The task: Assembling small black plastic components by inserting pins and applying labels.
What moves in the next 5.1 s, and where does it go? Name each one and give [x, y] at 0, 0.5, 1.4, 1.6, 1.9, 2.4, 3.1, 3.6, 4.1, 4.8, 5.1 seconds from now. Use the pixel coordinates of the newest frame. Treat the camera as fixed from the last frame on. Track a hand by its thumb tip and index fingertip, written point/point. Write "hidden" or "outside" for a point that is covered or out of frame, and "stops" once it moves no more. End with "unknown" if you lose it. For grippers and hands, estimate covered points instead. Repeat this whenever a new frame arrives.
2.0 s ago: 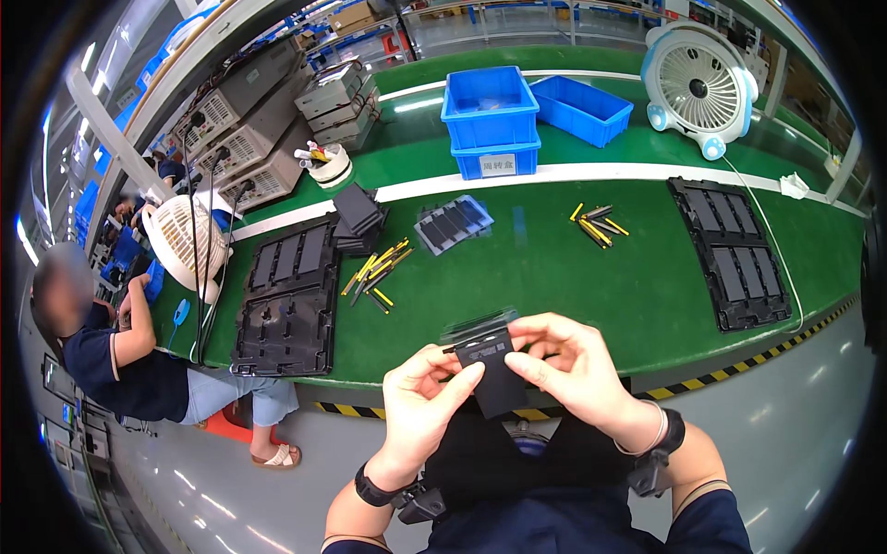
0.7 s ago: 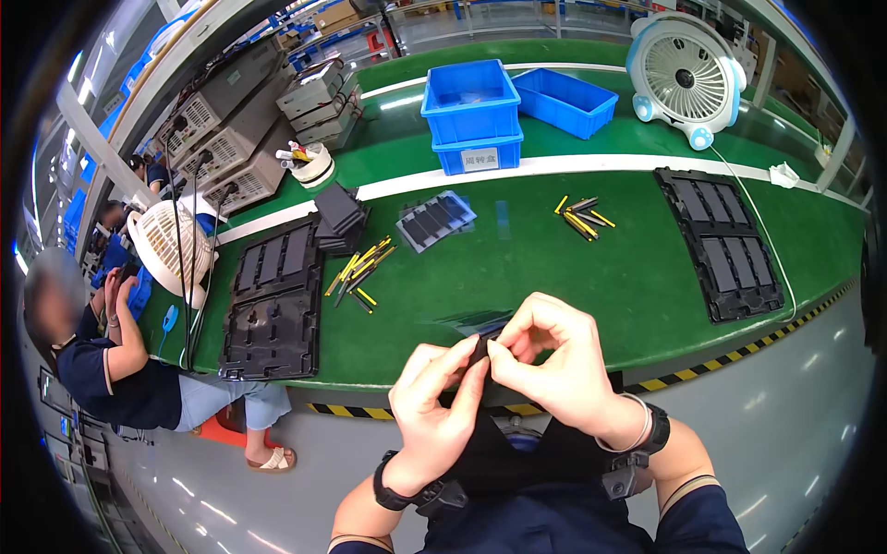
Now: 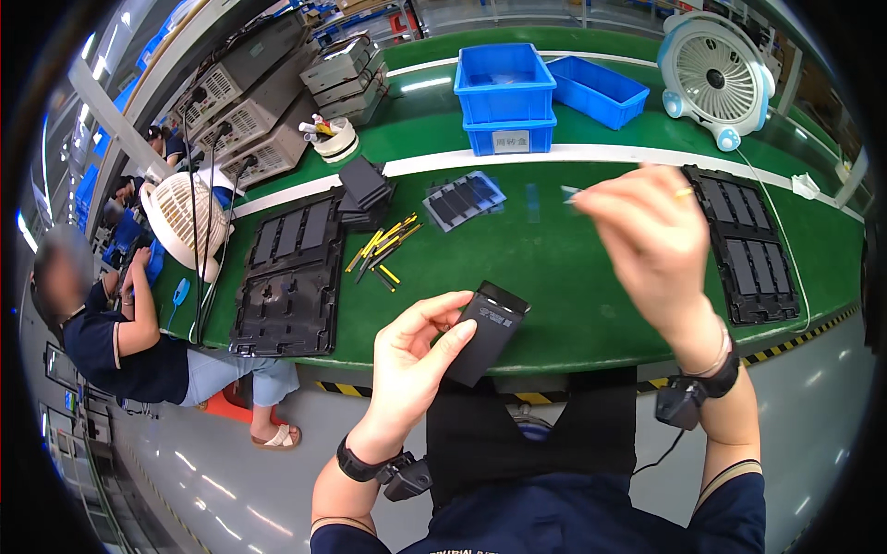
flat black battery with printed text: [484, 334] [486, 323] [487, 329] [490, 331] [493, 335] [491, 352] [472, 332] [471, 341] [478, 343] [485, 336] [482, 323]
clear film sheet with black labels: [574, 198] [560, 241] stops
left hand: [474, 331]/[472, 296] [474, 325]/[469, 290] [475, 327]/[477, 293] [475, 331]/[471, 295] [476, 330]/[467, 285] [482, 329]/[454, 265] [464, 314]/[458, 280] [463, 319]/[465, 284] [468, 320]/[470, 280] [475, 335]/[431, 276] [484, 329]/[453, 305]
right hand: [599, 219]/[589, 212] [510, 320]/[505, 287] [513, 321]/[494, 287] [527, 330]/[510, 297] [535, 299]/[517, 309] [479, 291]/[502, 310] [515, 319]/[495, 301] [508, 322]/[495, 296] [515, 339]/[516, 302] [501, 340]/[482, 284] [497, 355]/[491, 308]

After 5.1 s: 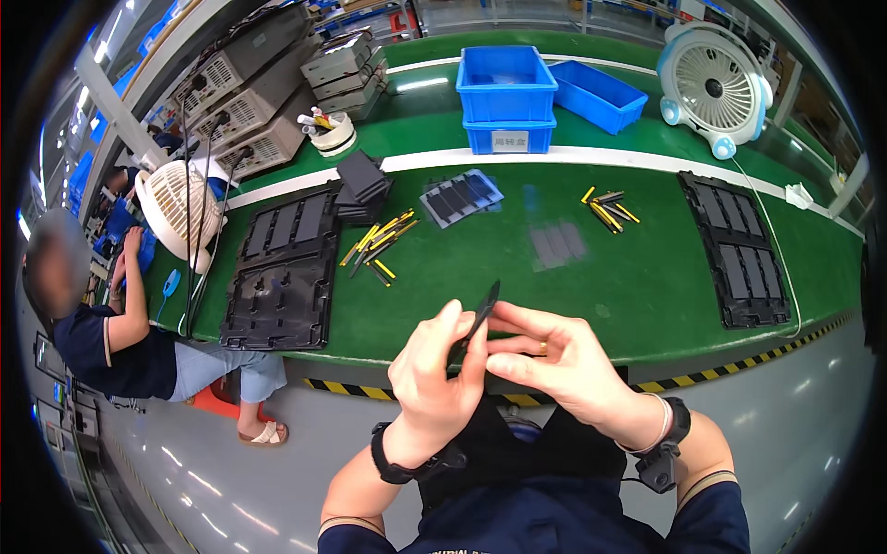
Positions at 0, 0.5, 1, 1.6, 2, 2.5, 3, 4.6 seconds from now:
flat black battery with printed text: [478, 321] [480, 306] [478, 335] [476, 348] [489, 345] [506, 328] [475, 285] [469, 287]
left hand: [480, 328]/[451, 302] [466, 274]/[462, 250] [452, 283]/[475, 278] [449, 294]/[466, 288] [476, 314]/[471, 286] [495, 326]/[484, 286] [465, 282]/[454, 251] [451, 293]/[448, 277]
right hand: [494, 353]/[487, 307] [499, 290]/[496, 263] [484, 324]/[470, 278] [487, 336]/[491, 290] [508, 317]/[496, 292] [497, 287]/[505, 293] [483, 289]/[475, 265] [566, 294]/[569, 254]

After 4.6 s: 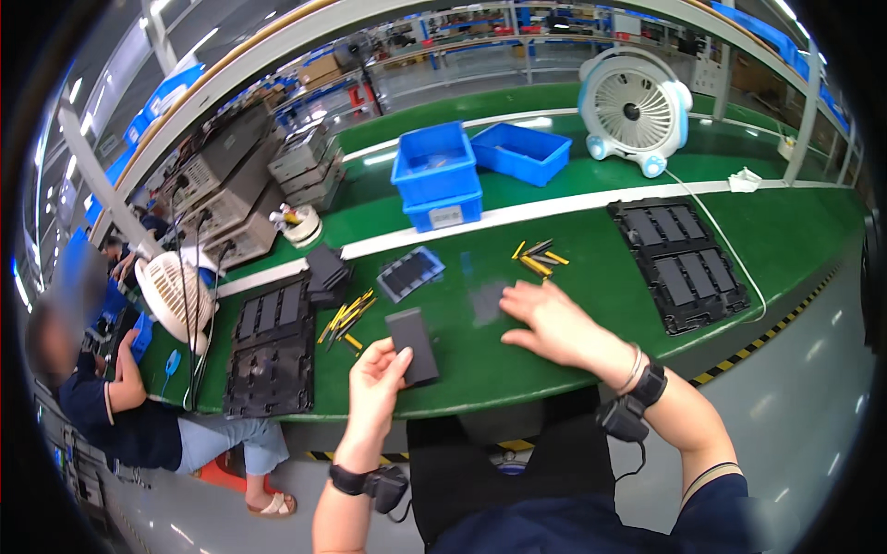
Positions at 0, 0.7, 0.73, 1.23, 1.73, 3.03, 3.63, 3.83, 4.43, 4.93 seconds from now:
flat black battery with printed text: [413, 346] [587, 280] [595, 274] stops
flat black battery with printed text: [326, 265] [326, 265] [326, 265] [326, 265] [326, 265] [325, 261] [298, 261] [381, 300] [398, 354] [398, 355]
clear film sheet with black labels: [491, 302] [507, 335] [508, 337] [523, 369] [501, 356] stops
small black plastic strip: hidden hidden hidden hidden hidden [449, 280] [461, 289] [448, 299] [399, 332] [401, 333]
left hand: [408, 354]/[405, 341] [577, 285]/[568, 276] [571, 279]/[565, 270] [508, 352]/[501, 338] [462, 289]/[460, 282] [345, 261]/[303, 257] [302, 267]/[295, 266] [376, 316]/[367, 309] [387, 340]/[392, 329] [381, 350]/[384, 337]
right hand: [510, 339]/[509, 304] [548, 418]/[533, 406] [556, 406]/[543, 393] [533, 362]/[518, 348] [507, 345]/[494, 326] [457, 287]/[448, 276] [464, 286]/[461, 287] [438, 288]/[430, 273] [410, 328]/[412, 322] [416, 339]/[415, 325]

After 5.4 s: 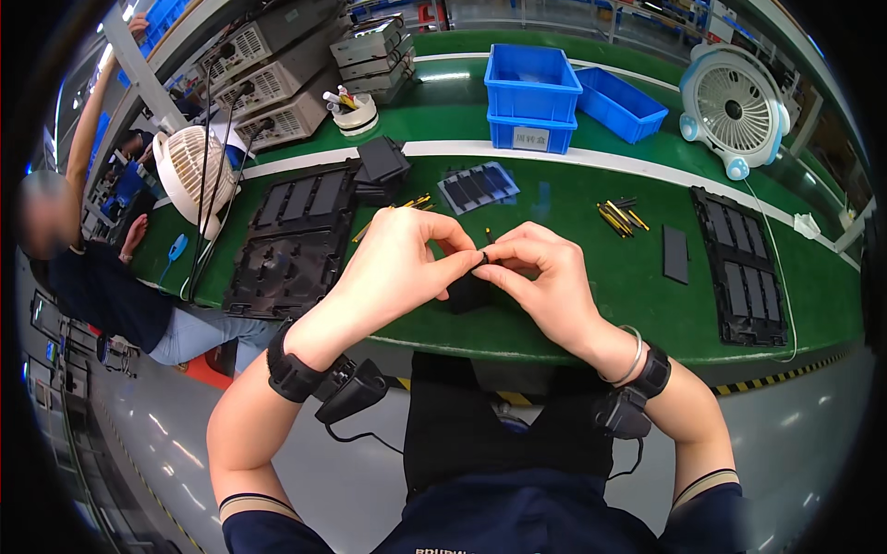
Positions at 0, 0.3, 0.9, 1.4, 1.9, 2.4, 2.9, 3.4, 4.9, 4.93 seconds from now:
flat black battery with printed text: [468, 284] [472, 282] [482, 286] [479, 293] [479, 295] [472, 287] [471, 288] [465, 278] [482, 56] [492, 59]
small black plastic strip: [482, 256] [487, 252] [497, 257] [491, 256] [491, 255] [493, 250] [482, 251] [492, 228] [591, 157] [596, 158]
left hand: [474, 260]/[463, 261] [473, 264]/[467, 260] [477, 291]/[479, 257] [480, 295]/[483, 262] [481, 297]/[482, 250] [470, 286]/[468, 241] [470, 288]/[465, 241] [462, 281]/[450, 232] [474, 43]/[478, 28] [483, 51]/[482, 30]
right hand: [484, 274]/[485, 257] [489, 267]/[491, 255] [511, 252]/[501, 245] [510, 273]/[505, 261] [507, 274]/[509, 265] [501, 242]/[495, 245] [493, 257]/[494, 252] [503, 239]/[500, 228] [588, 174]/[585, 162] [594, 174]/[591, 162]

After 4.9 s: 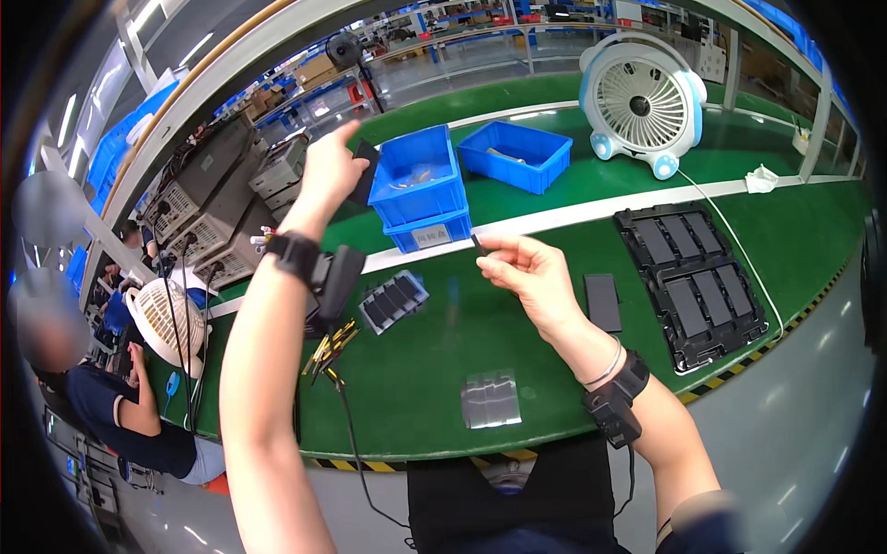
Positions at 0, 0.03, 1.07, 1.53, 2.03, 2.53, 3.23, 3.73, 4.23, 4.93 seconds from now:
flat black battery with printed text: [364, 173] [372, 174] [405, 370] [406, 370] [406, 370] [402, 372] [407, 364] [406, 367] [404, 368] [388, 390]
small black plastic strip: [478, 245] [483, 245] [391, 347] [393, 346] [405, 342] [403, 344] [404, 330] [405, 333] [398, 334] [385, 352]
left hand: [356, 160]/[358, 141] [364, 167]/[361, 143] [404, 372]/[390, 341] [403, 371]/[388, 340] [391, 349]/[391, 341] [393, 345]/[393, 348] [402, 359]/[393, 330] [403, 363]/[385, 326] [407, 368]/[382, 329] [364, 396]/[394, 368]
right hand: [477, 265]/[475, 251] [483, 263]/[481, 249] [405, 346]/[399, 339] [406, 348]/[401, 335] [412, 353]/[414, 342] [408, 356]/[412, 348] [413, 352]/[404, 330] [411, 352]/[406, 331] [407, 344]/[406, 329] [397, 378]/[381, 347]

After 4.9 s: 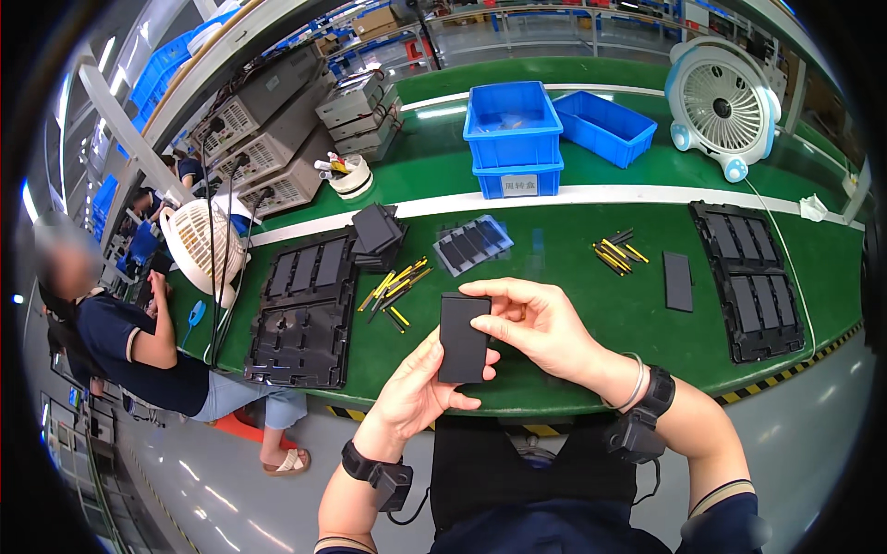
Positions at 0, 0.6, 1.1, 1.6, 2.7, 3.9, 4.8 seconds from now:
flat black battery with printed text: [463, 338] [480, 355] [524, 370] [517, 374] [513, 393] [510, 395] [503, 359]
small black plastic strip: [466, 296] [488, 318] [530, 328] [525, 335] [518, 355] [518, 356] [542, 361]
left hand: [434, 342]/[466, 316] [450, 362]/[488, 350] [495, 368]/[536, 358] unknown
right hand: [480, 325]/[464, 290] [564, 336]/[549, 311] [541, 319]/[526, 328] [544, 364]/[535, 327] [524, 351]/[526, 343] [535, 384]/[520, 349] [575, 393]/[562, 369]

